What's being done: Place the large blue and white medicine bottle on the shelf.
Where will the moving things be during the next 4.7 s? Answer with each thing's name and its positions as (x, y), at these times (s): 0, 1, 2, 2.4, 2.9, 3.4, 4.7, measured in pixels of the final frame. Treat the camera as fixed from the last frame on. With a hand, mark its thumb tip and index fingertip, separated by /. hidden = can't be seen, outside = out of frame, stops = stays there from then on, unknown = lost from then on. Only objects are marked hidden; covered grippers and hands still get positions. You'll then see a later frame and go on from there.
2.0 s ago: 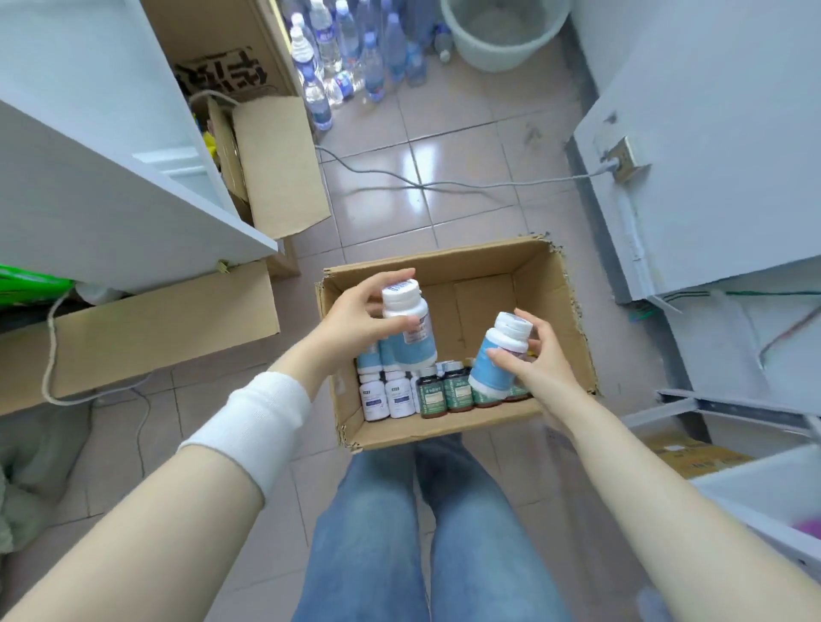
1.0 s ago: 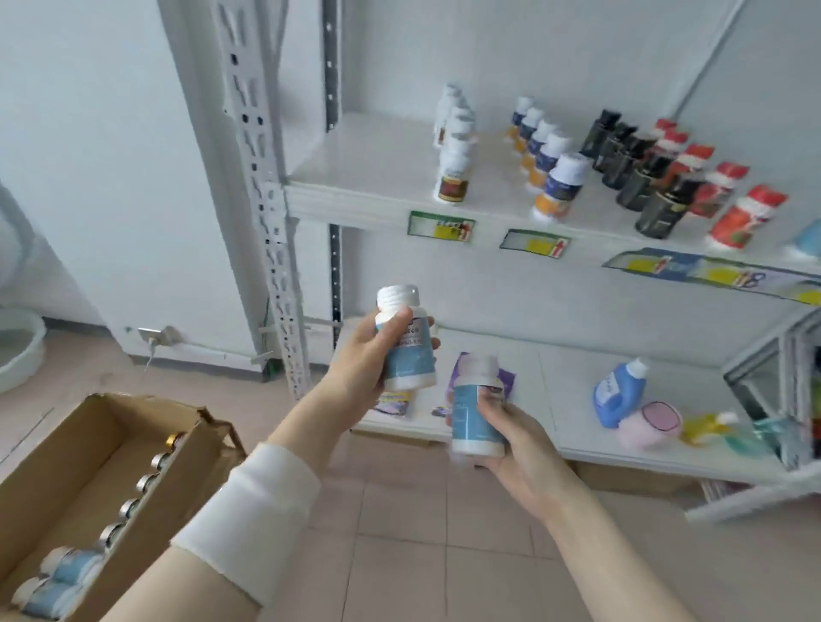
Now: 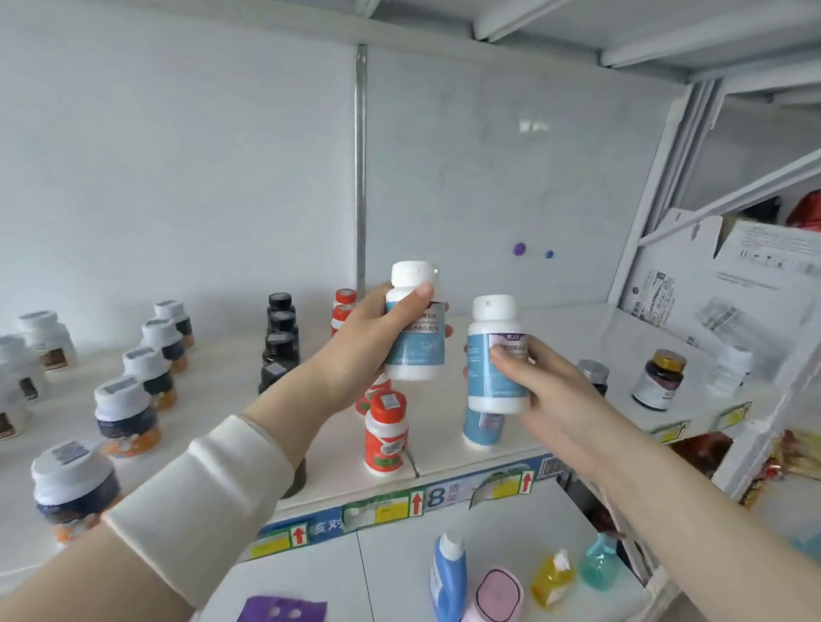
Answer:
large blue and white medicine bottle: (414, 322) (412, 306) (410, 298) stops
large blue and white medicine bottle: (496, 355) (434, 319) (420, 318) stops
left hand: (430, 286)/(440, 294) (424, 296)/(416, 292) (422, 297)/(409, 287) (406, 278)/(401, 257) (219, 342)/(216, 306) unknown
right hand: (493, 353)/(471, 342) (425, 333)/(424, 309) (412, 330)/(419, 308) (451, 323)/(454, 287) (324, 370)/(317, 317) unknown

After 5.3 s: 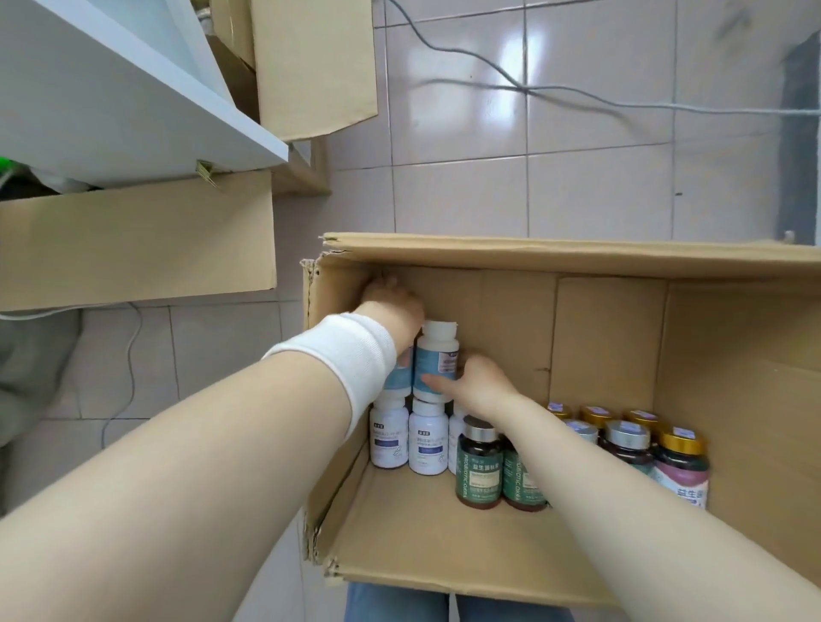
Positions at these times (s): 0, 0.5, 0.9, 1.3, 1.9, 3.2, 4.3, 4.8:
large blue and white medicine bottle: (399, 369) (447, 337) outside hidden hidden hidden hidden hidden
large blue and white medicine bottle: (436, 362) (553, 362) hidden hidden hidden hidden hidden hidden
left hand: (407, 354)/(405, 307) (474, 327)/(459, 278) unknown
right hand: (422, 375)/(433, 373) (524, 384)/(560, 361) outside unknown

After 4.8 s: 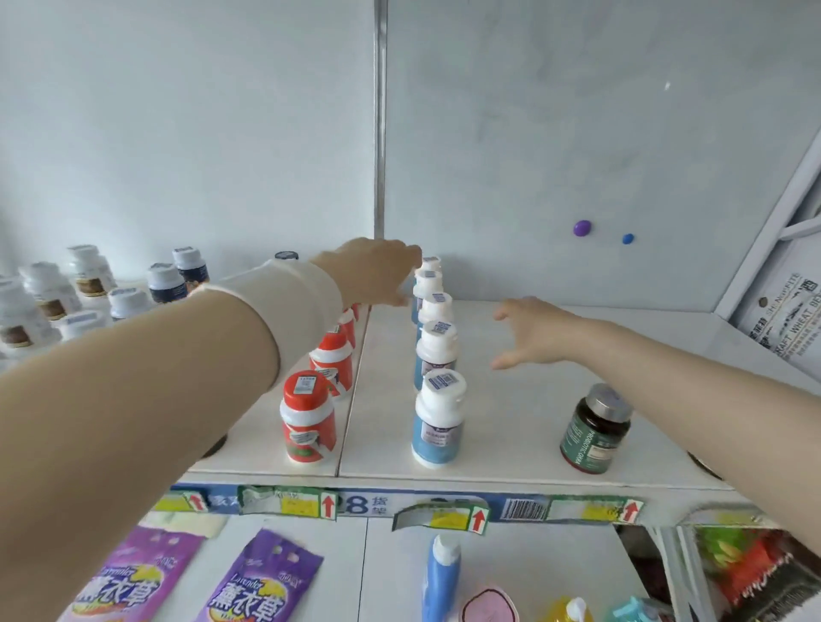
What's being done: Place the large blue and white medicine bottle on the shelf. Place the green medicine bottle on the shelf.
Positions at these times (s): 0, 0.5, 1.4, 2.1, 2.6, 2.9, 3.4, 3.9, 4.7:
left hand: (411, 295)/(417, 258) (61, 343)/(82, 273) unknown
right hand: (484, 369)/(497, 315) (215, 373)/(239, 303) outside outside outside outside outside outside outside

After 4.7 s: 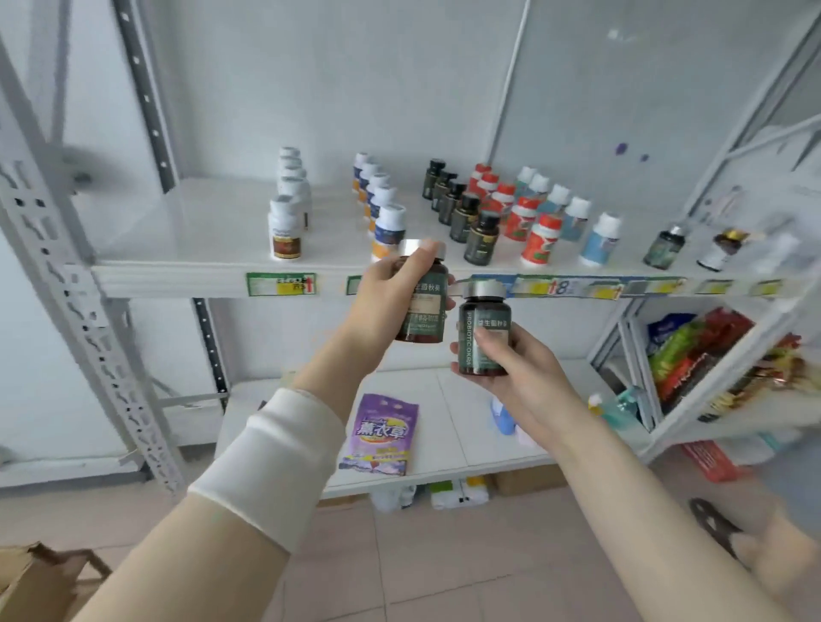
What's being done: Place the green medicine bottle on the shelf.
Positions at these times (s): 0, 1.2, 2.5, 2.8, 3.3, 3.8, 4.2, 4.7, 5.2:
green medicine bottle with silver cap: (421, 292) (668, 166) (577, 190) stops
green medicine bottle with silver cap: (484, 328) (724, 174) (592, 203) stops
left hand: (434, 244)/(448, 265) (693, 144)/(685, 150) (587, 188)/(576, 185) (592, 185)/(579, 181) (609, 166)/(599, 150) (562, 166)/(546, 143) (287, 252)/(229, 200) outside outside
right hand: (472, 334)/(463, 324) (720, 174)/(708, 169) (586, 211)/(585, 198) (589, 209)/(585, 199) (637, 184)/(636, 164) (583, 184)/(572, 159) (354, 251)/(324, 205) outside outside

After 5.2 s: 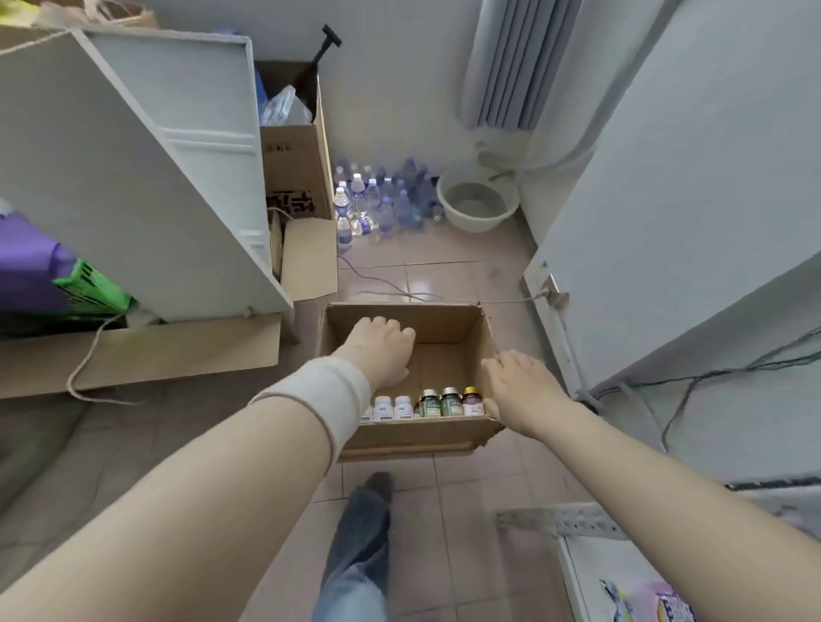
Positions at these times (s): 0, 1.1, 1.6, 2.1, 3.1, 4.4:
green medicine bottle with silver cap: (430, 404) (430, 419) (414, 350) (460, 325) hidden hidden
green medicine bottle with silver cap: (452, 403) (452, 418) (454, 383) (486, 409) hidden hidden
left hand: (410, 360)/(406, 331) (435, 394)/(421, 399) (414, 333)/(411, 336) (473, 293)/(467, 303) unknown
right hand: (482, 391)/(486, 360) (439, 409)/(447, 391) (440, 377)/(448, 355) (473, 394)/(484, 388) unknown

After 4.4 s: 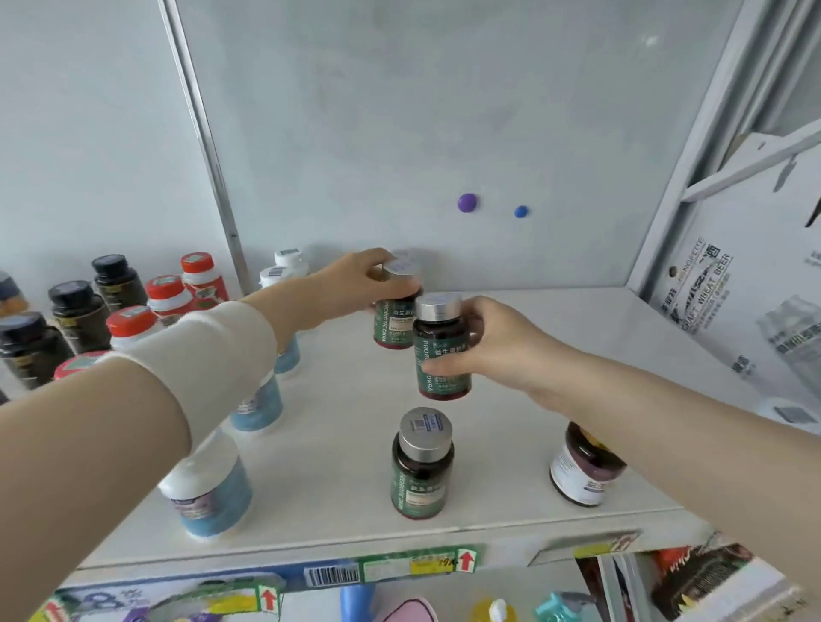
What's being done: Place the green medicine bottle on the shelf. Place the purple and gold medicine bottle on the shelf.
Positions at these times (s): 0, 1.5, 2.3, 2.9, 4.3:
green medicine bottle with silver cap: (396, 305) (413, 341) hidden hidden hidden
green medicine bottle with silver cap: (441, 346) (416, 387) hidden hidden hidden
left hand: (419, 282)/(411, 276) (348, 317)/(338, 282) unknown

